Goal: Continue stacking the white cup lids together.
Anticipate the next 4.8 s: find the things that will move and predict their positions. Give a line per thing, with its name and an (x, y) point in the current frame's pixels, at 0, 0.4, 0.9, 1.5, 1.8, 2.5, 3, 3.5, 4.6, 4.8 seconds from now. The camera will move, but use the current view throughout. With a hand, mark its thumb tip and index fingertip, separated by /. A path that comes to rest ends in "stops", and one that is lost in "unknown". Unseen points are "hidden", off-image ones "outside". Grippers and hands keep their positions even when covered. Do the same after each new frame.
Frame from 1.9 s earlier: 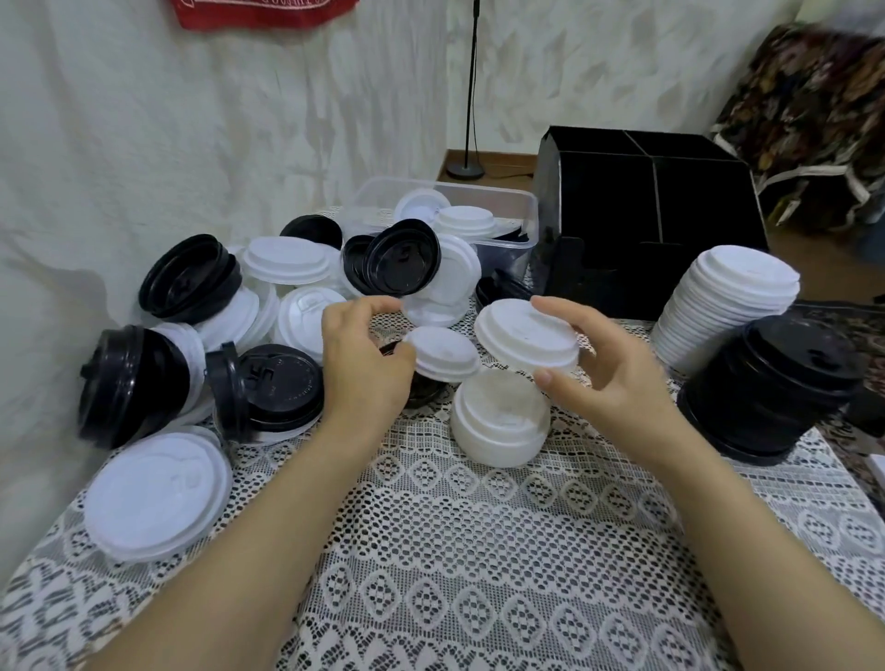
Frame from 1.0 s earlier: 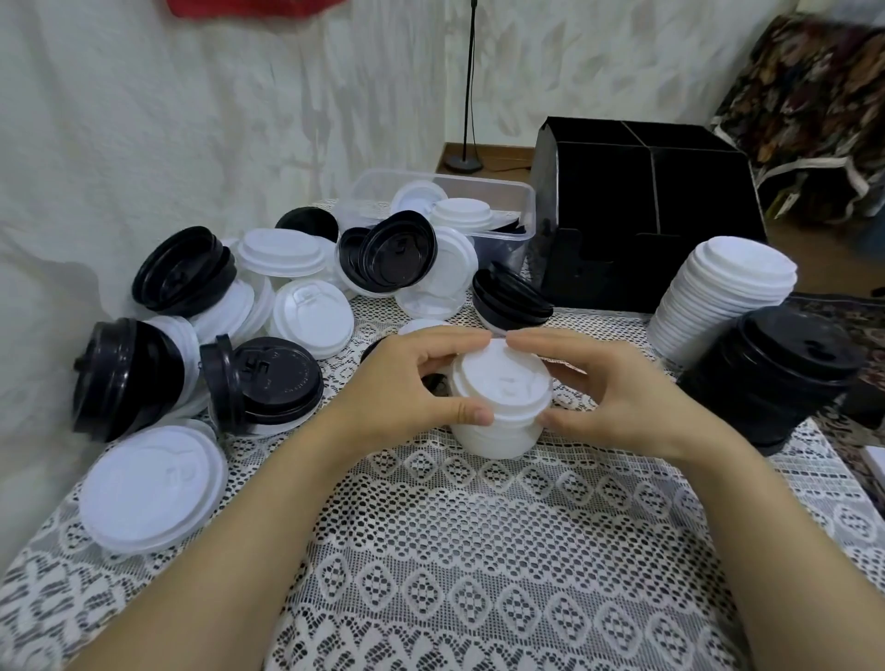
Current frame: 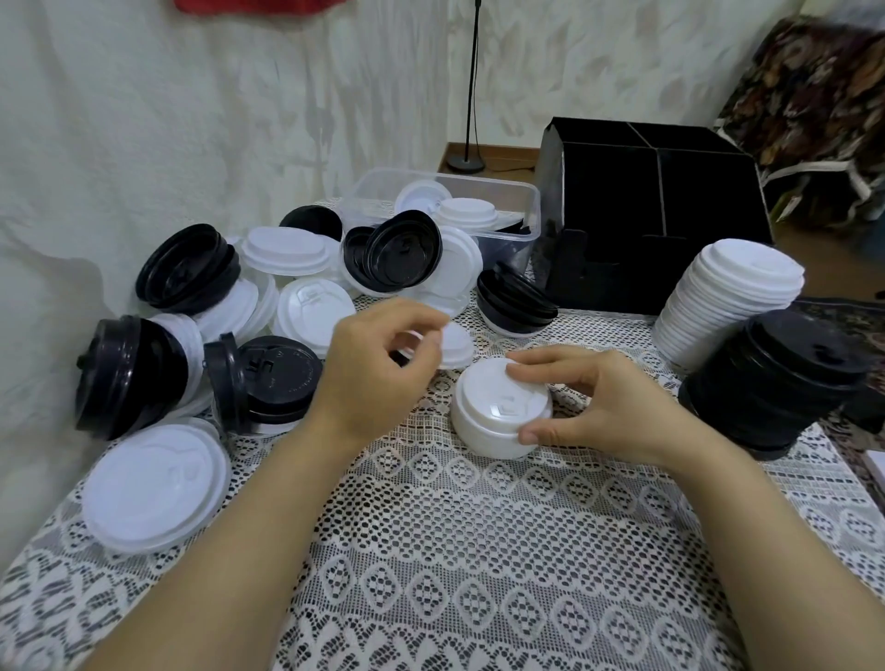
white cup lid: (442, 344) (438, 338) (449, 315) (515, 374) (513, 386) (507, 390) stops
white cup lid: (509, 331) (509, 331) (509, 331) (509, 331) (509, 331) (509, 331) (509, 331) (504, 326) (547, 321) (552, 320)
small stack of black cup lids: (516, 299) (516, 299) (516, 299) (516, 299) (516, 299) (516, 299) (516, 299) (516, 294) (566, 292) (572, 295)
left hand: (437, 333)/(454, 313) (446, 348)/(423, 288) (467, 341)/(429, 283) (518, 428)/(506, 333) (501, 429)/(500, 346) (491, 427)/(492, 357) (510, 434)/(506, 354) (520, 447)/(502, 332) stops
right hand: (519, 449)/(495, 370) (520, 447)/(496, 370) (522, 449)/(501, 368) (529, 426)/(517, 330) (531, 432)/(511, 346) (517, 442)/(500, 354) (515, 436)/(498, 361) (511, 331)/(528, 273) (581, 341)/(560, 319) (550, 348)/(559, 317)

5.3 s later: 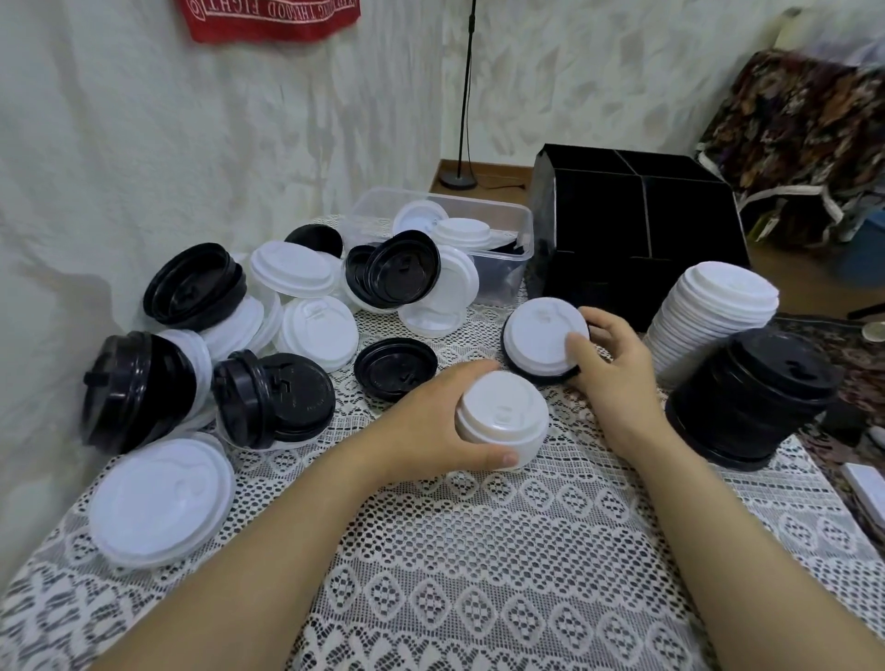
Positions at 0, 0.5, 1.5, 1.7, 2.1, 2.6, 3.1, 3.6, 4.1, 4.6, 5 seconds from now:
white cup lid: (543, 335) (544, 332) (546, 331) (549, 331) (551, 332) (542, 365) (508, 397) (502, 402) stops
small stack of black cup lids: (536, 364) (549, 344) stops
left hand: (516, 458)/(499, 359) (519, 455)/(504, 356) (521, 454)/(503, 355) (520, 457)/(503, 356) (517, 456)/(502, 359) (521, 463)/(488, 335) (515, 462)/(482, 320) (512, 421)/(503, 349) (514, 431)/(504, 357) (496, 459)/(488, 342) (497, 450)/(488, 344)
right hand: (571, 332)/(575, 306) (536, 334)/(567, 302) (535, 354)/(554, 315) (532, 354)/(566, 300) (533, 356)/(564, 298) (527, 406)/(522, 318) (497, 445)/(474, 380) (495, 438)/(469, 380) (500, 459)/(481, 366) (489, 461)/(481, 358) (489, 460)/(481, 361)

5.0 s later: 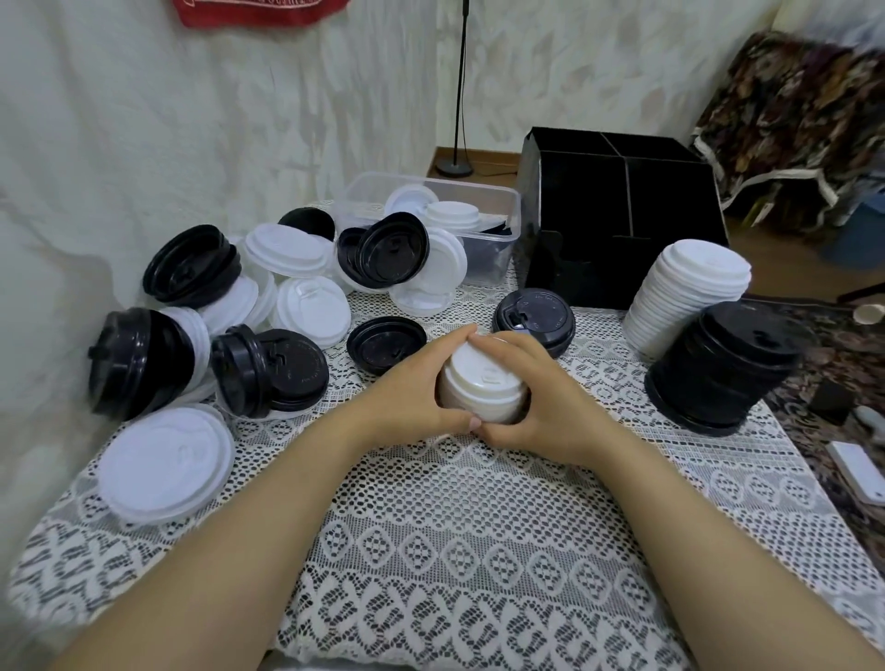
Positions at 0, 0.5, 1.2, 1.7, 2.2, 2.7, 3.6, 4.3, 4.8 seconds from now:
short stack of white cup lids: (484, 386) (487, 396) (401, 508) (381, 522) (379, 528) (370, 606) (373, 565) (376, 551) (380, 547)
white cup lid: (484, 369) (489, 381) (402, 486) (382, 496) (380, 504) hidden hidden hidden hidden
white cup lid: (166, 463) (166, 463) (166, 463) (170, 463) (196, 454) (303, 545) (382, 504) stops
left hand: (482, 420)/(474, 320) (481, 431)/(467, 334) (389, 564)/(380, 430) (212, 488)/(126, 436) (163, 498)/(170, 441) (289, 506)/(287, 448) (352, 547)/(357, 439) (359, 539)/(361, 450) (367, 547)/(360, 452)
right hand: (476, 430)/(468, 336) (475, 444)/(477, 349) (385, 570)/(386, 442) (372, 588)/(359, 466) (367, 592)/(355, 474) (283, 668)/(338, 429) (355, 575)/(366, 465) (357, 568)/(372, 458) (364, 559)/(371, 468)

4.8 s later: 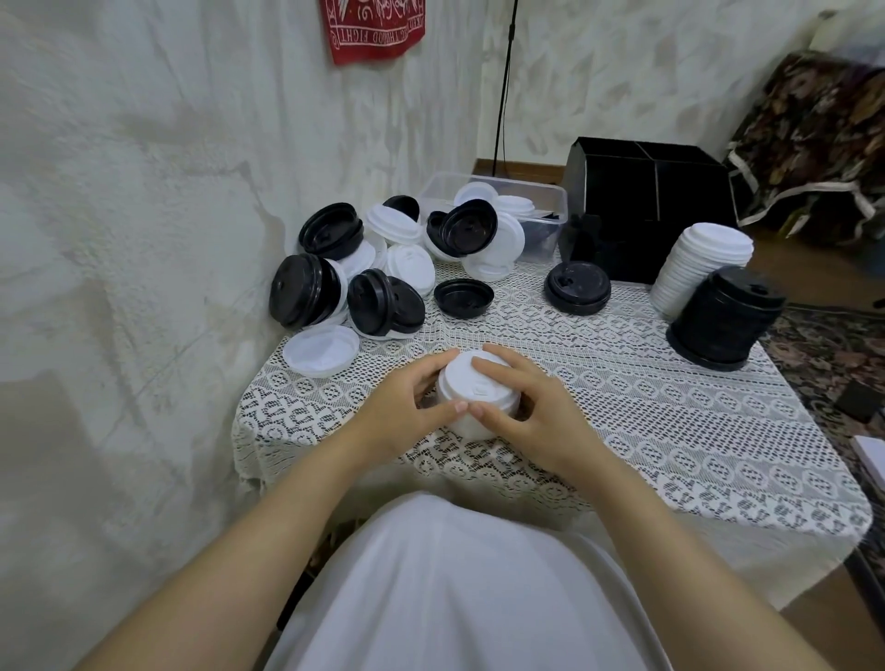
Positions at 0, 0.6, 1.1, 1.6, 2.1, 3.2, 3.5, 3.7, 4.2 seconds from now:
white cup lid: (321, 350) (324, 343) (388, 362) (389, 384) (395, 382) (486, 375) stops
left hand: (467, 404)/(457, 352) (341, 368)/(333, 374) (373, 361)/(367, 343) (367, 391)/(350, 357) (413, 408)/(382, 335) (506, 396)/(461, 333) (484, 400)/(459, 339) (486, 405)/(461, 338) (469, 434)/(461, 340)
right hand: (466, 409)/(466, 360) (470, 404)/(467, 359) (470, 404)/(468, 358) (471, 404)/(469, 359) (471, 402)/(467, 358) (499, 389)/(485, 354) (496, 392)/(485, 354) (494, 393)/(489, 351) (478, 436)/(484, 356)

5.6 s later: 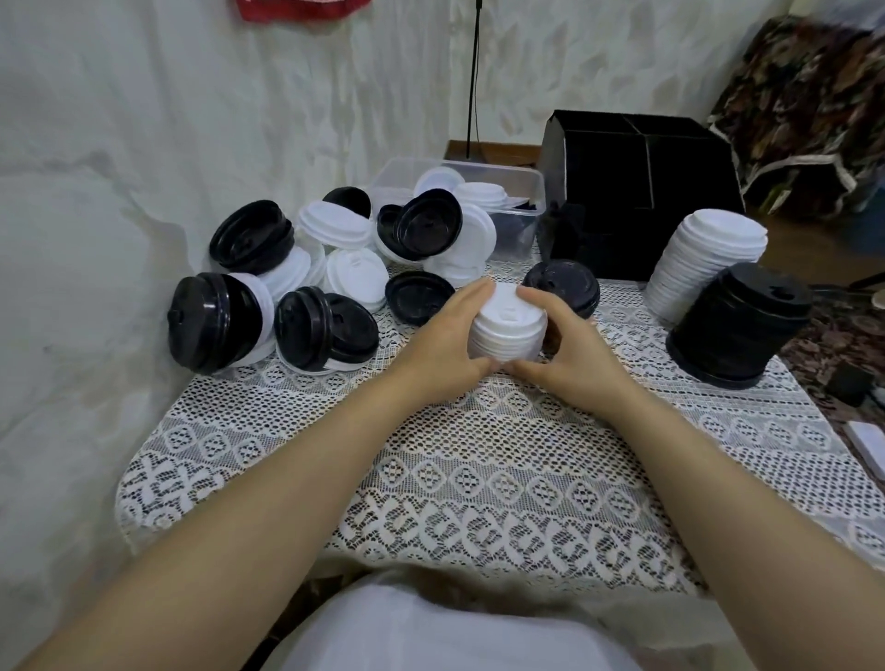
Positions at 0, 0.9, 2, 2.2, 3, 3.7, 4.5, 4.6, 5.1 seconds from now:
white cup lid: (470, 237) (470, 237) (490, 227) (519, 222) (490, 244) (512, 274) (507, 299) stops
black cup lid: (419, 296) (439, 285) (445, 261) stops
left hand: (498, 359)/(486, 275) (520, 326)/(497, 279) (522, 335)/(495, 274) (521, 335)/(495, 270) (455, 263)/(461, 239) (513, 344)/(487, 257) (514, 334)/(499, 274) (515, 330)/(506, 271) (430, 266)/(437, 232)
right hand: (502, 367)/(516, 288) (524, 291)/(510, 298) (503, 221)/(498, 205) (546, 212)/(540, 197) (494, 281)/(518, 211) (503, 319)/(502, 254) (507, 347)/(488, 275) (506, 343)/(489, 272) (511, 346)/(491, 280)

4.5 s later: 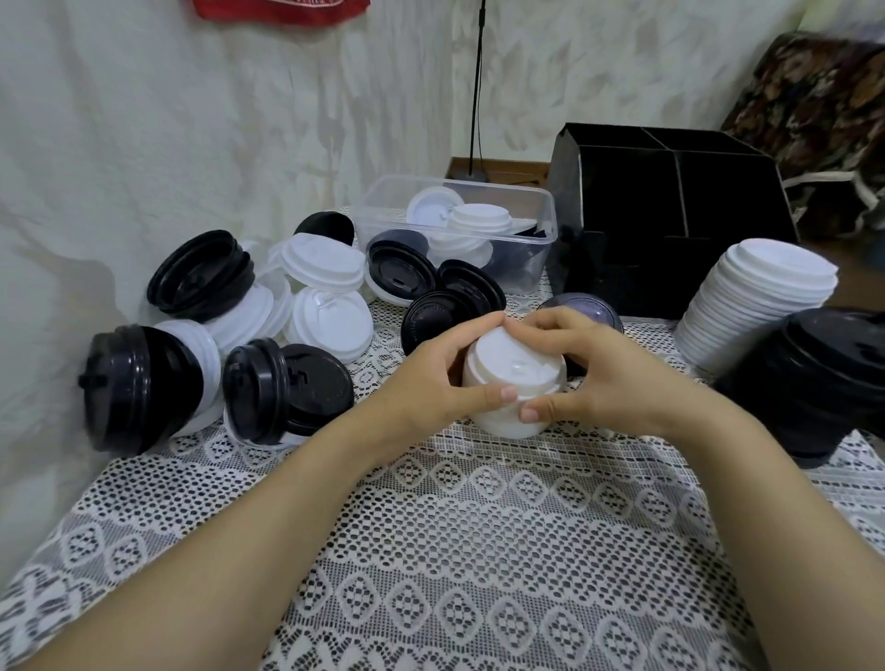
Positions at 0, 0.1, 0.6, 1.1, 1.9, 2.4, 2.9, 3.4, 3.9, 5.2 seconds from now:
white cup lid: (330, 322) (330, 322) (330, 322) (328, 297) (412, 290) (408, 311) (416, 282) (479, 299) (523, 302) (517, 358)
white cup lid: hidden hidden hidden hidden (429, 296) (426, 325) (438, 358) (403, 325) stops
left hand: (523, 399)/(504, 316) (525, 395)/(513, 314) (418, 311)/(426, 268) (359, 343)/(356, 279) (465, 301)/(422, 228) (446, 305)/(395, 249) (429, 261)/(396, 250) (460, 301)/(457, 270) (481, 364)/(475, 294) (515, 392)/(508, 323)
right hand: (514, 418)/(491, 318) (514, 413)/(492, 315) (520, 416)/(494, 323) (518, 416)/(495, 323) (517, 416)/(491, 326) (514, 410)/(489, 322) (456, 374)/(457, 268) (472, 355)/(513, 242) (501, 351)/(528, 256) (524, 419)/(492, 341)

